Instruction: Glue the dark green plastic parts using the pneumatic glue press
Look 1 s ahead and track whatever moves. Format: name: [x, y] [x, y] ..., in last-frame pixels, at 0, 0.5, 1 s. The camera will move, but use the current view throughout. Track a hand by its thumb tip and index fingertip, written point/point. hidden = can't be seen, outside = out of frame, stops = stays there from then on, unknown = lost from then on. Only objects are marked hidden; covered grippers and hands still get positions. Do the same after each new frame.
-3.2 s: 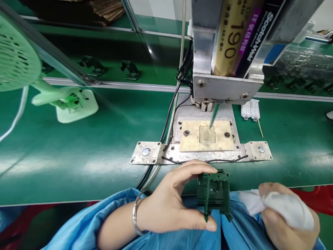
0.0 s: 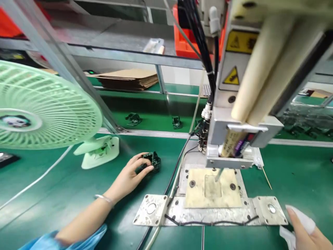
dark green plastic part: [151, 162] [216, 212] [223, 186]
left hand: [153, 167]/[150, 166] [208, 203]/[202, 174] [221, 194]/[215, 172]

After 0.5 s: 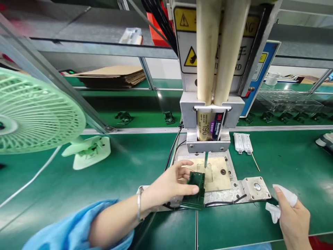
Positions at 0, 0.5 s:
dark green plastic part: [194, 190] [206, 169]
left hand: [196, 187]/[192, 163] [210, 179]/[205, 160]

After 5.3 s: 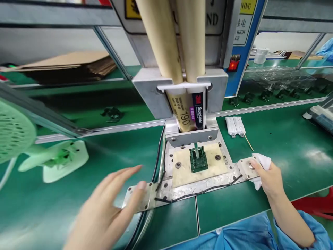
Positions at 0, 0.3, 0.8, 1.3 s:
white wiping cloth: [260, 167] [261, 167] [261, 167] [271, 200]
dark green plastic part: [198, 160] [198, 160] [198, 165] outside
left hand: [142, 188]/[139, 171] [163, 179]/[156, 161] [203, 166]/[202, 153] [196, 225]/[228, 248]
right hand: [251, 160]/[253, 157] [251, 160]/[253, 157] [251, 161]/[253, 158] [279, 205]/[262, 193]

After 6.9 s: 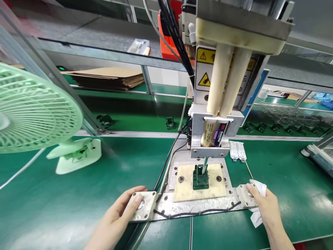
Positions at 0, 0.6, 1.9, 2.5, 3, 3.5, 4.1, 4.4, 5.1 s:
white wiping cloth: [258, 198] [259, 198] [260, 198] [260, 198] [260, 197] [260, 197] [260, 198] [261, 197] [267, 195]
dark green plastic part: [201, 178] [201, 178] [201, 178] [201, 178] [201, 178] [201, 178] [201, 178] [201, 178] [197, 199]
left hand: [141, 193]/[145, 189] [147, 191]/[147, 190] [146, 191]/[147, 191] [146, 191]/[147, 190] [148, 192]/[147, 191] [146, 192]/[146, 191] [147, 192]/[146, 189] [176, 189]/[170, 169] [210, 203]/[205, 199]
right hand: [248, 183]/[249, 182] [250, 185]/[252, 182] [250, 185]/[252, 182] [250, 184]/[252, 182] [250, 184]/[253, 182] [250, 184]/[252, 182] [250, 184]/[253, 182] [251, 185]/[254, 182] [256, 187]/[261, 185]

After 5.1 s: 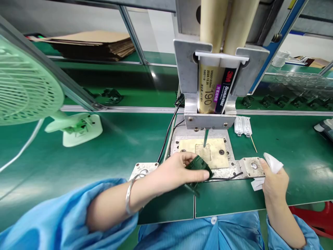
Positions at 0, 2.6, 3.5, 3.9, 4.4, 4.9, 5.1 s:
white wiping cloth: [270, 168] hidden hidden hidden [269, 176] stops
dark green plastic part: [198, 171] [151, 120] [158, 96] stops
dark green plastic part: [112, 96] [112, 96] [123, 96] [136, 130] [167, 152] [203, 152] [202, 151]
left hand: [211, 176]/[205, 171] [154, 128]/[148, 114] [125, 95]/[120, 94] [142, 134]/[138, 138] [168, 151]/[163, 137] [207, 159]/[202, 143] [207, 161]/[204, 142]

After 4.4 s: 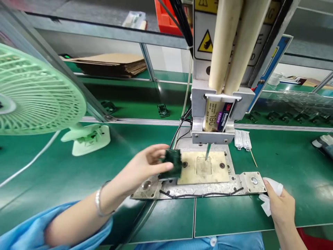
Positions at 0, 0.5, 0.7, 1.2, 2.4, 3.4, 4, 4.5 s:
white wiping cloth: [271, 192] [272, 192] [272, 192] [264, 186] [265, 186] stops
dark green plastic part: [171, 164] [205, 165] stops
left hand: [172, 162]/[168, 149] [209, 171]/[204, 155] [209, 174]/[206, 154] [151, 175]/[153, 171] [153, 175]/[154, 173] stops
right hand: [263, 180]/[265, 182] [264, 179]/[265, 181] [264, 179]/[266, 181] [253, 174]/[258, 172] [254, 174]/[259, 172] stops

